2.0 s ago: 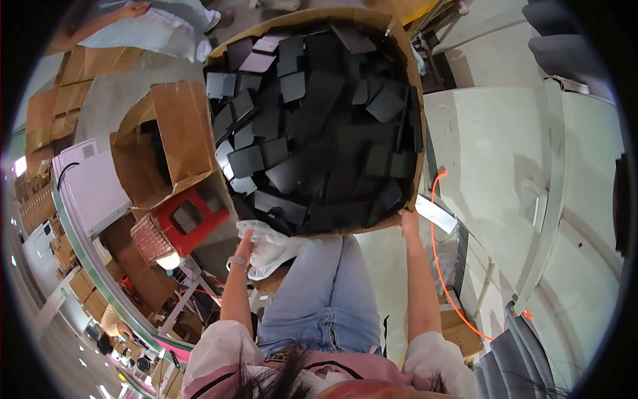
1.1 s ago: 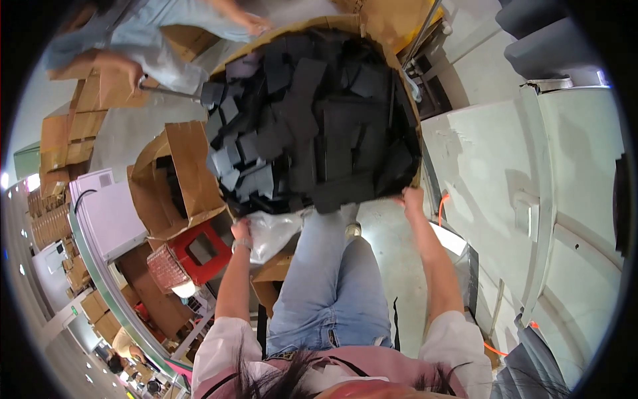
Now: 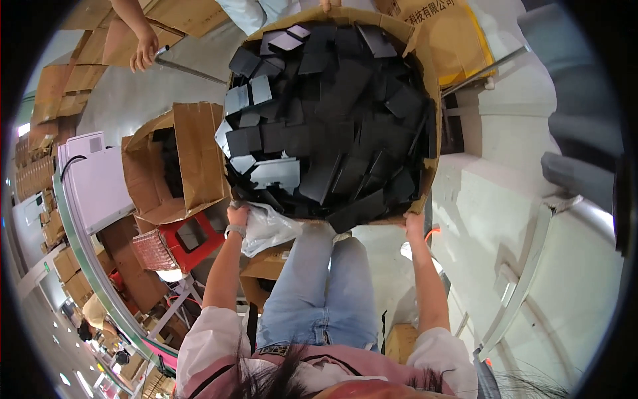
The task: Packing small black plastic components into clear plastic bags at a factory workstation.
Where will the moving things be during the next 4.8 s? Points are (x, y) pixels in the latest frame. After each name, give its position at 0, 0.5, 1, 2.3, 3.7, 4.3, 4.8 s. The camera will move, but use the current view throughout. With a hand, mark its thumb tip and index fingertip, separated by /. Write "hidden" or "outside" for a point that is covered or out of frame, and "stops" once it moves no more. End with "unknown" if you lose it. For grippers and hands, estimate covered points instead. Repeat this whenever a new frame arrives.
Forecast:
large cardboard box full of black plastic parts: (329, 120) (324, 117) (329, 67) (338, 10) stops
cardboard box partly filled with black plastic parts: (174, 163) (174, 163) (174, 163) (174, 163) (159, 180) (163, 194) (221, 217)
large clear plastic bag: (269, 229) (260, 239) (249, 175) (268, 166) (207, 245) (204, 289) (236, 324)
left hand: (244, 207)/(243, 206) (235, 214)/(236, 214) (228, 147)/(230, 150) (248, 166)/(247, 165) (189, 224)/(193, 225) (175, 262)/(177, 261) (208, 292)/(211, 287)
right hand: (405, 212)/(407, 208) (399, 217)/(400, 215) (406, 152)/(407, 147) (377, 121)/(376, 120) (198, 166)/(202, 164) (201, 192)/(206, 192) (302, 231)/(303, 230)

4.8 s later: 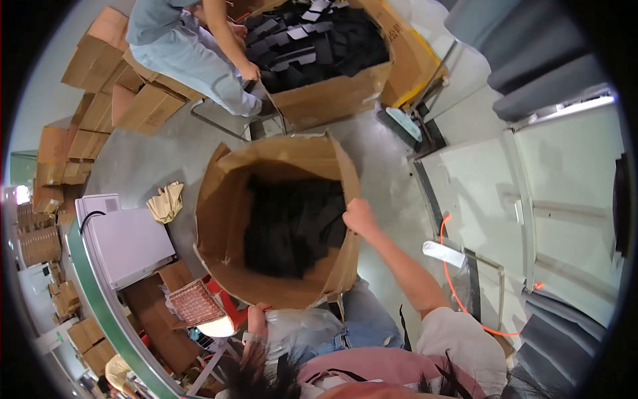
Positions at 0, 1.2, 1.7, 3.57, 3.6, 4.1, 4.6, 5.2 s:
cardboard box partly filled with black plastic parts: (279, 219) (398, 242) (309, 128) outside outside outside outside hidden
large clear plastic bag: (299, 331) (302, 328) (262, 267) (190, 26) (201, 8) outside (178, 31) (256, 308)
left hand: (266, 304)/(268, 299) (315, 308)/(321, 305) (294, 265)/(299, 258) outside/(217, 5) outside outside (163, 24)/(172, 37) (238, 304)/(257, 297)
right hand: (349, 216)/(349, 217) (539, 267)/(536, 277) (554, 249)/(548, 260) (507, 29)/(504, 32) (497, 13)/(494, 16) outside outside (216, 260)/(210, 261)

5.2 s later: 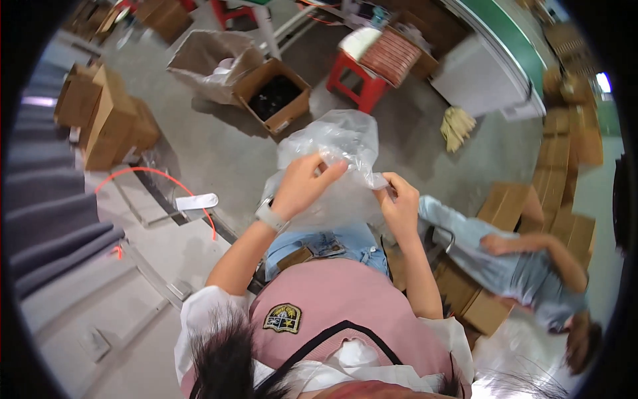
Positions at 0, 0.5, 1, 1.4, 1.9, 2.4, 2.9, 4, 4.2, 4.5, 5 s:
large clear plastic bag: (329, 165) (299, 103) (257, 76) (240, 89) (187, 128) (161, 122) (185, 76) (182, 85) (180, 87) stops
left hand: (344, 174)/(332, 175) (273, 135)/(264, 126) (233, 94)/(228, 94) (217, 109)/(211, 113) (173, 150)/(170, 152) (144, 138)/(142, 136) (159, 84)/(157, 83) (158, 93)/(156, 94) (157, 94)/(155, 96) stops
right hand: (375, 189)/(381, 182) (329, 71)/(327, 74) (294, 33)/(295, 36) (276, 14)/(277, 13) (266, 2)/outside (259, 2)/outside outside outside outside outside outside

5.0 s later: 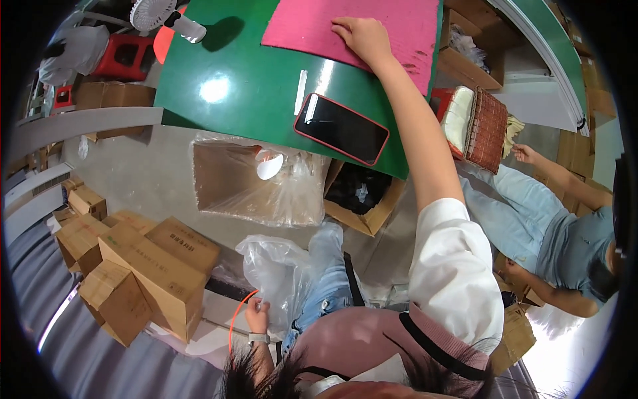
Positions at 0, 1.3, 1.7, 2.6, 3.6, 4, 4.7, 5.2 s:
large clear plastic bag: (277, 274) (260, 288) (242, 277) (137, 239) (117, 72) (117, 56) (129, 54) (126, 82)
left hand: (267, 305)/(263, 303) (271, 313)/(270, 313) (255, 303)/(253, 302) (138, 259)/(137, 259) (102, 91)/(102, 91) (104, 66)/(105, 67) (117, 63)/(117, 63) (117, 93)/(119, 97)
right hand: (335, 27)/(336, 20) (266, 40)/(270, 41) (231, 80)/(240, 86) (149, 205)/(152, 211) (167, 4)/(165, 8) outside outside outside

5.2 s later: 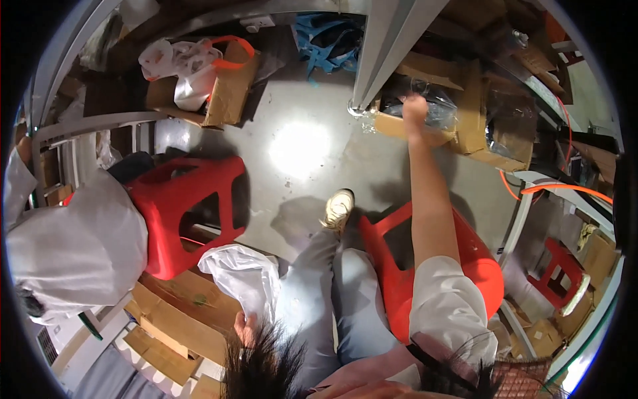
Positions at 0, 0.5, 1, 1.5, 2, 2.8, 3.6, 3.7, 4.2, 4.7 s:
large clear plastic bag: (244, 281) (255, 293) (250, 311) outside outside outside outside outside outside outside
small clear bag of black screws: (424, 104) (439, 113) outside hidden hidden hidden hidden hidden hidden hidden
left hand: (249, 316)/(253, 316) (249, 327)/(246, 325) (227, 337)/(221, 331) outside outside unknown
right hand: (406, 96)/(406, 97) (474, 96)/(460, 105) unknown

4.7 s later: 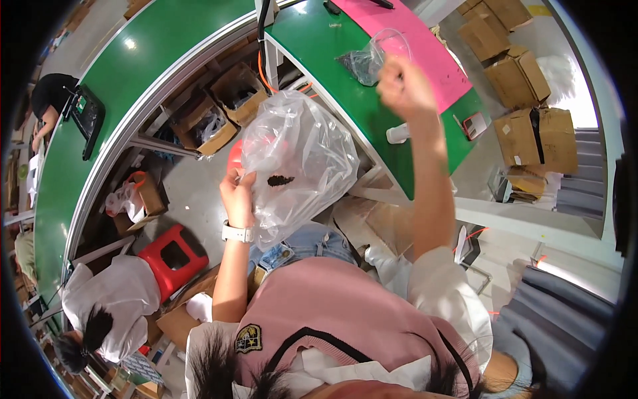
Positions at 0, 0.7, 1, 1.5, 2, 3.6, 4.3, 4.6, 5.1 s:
large clear plastic bag: (297, 165) (302, 170) (303, 174) (300, 168) (319, 164) (308, 152) (298, 153) stops
left hand: (252, 172)/(251, 173) (261, 183)/(258, 183) (263, 184)/(260, 184) (263, 179)/(262, 176) (279, 188)/(276, 186) (300, 186)/(298, 185) (259, 168)/(258, 168) stops
right hand: (386, 57)/(396, 75) (374, 49)/(376, 52) (374, 42)/(377, 49) (397, 31)/(400, 33) (291, 187)/(288, 184) (276, 180)/(280, 186) (385, 32)/(392, 45) (378, 30)/(377, 37) (377, 30)/(378, 30)

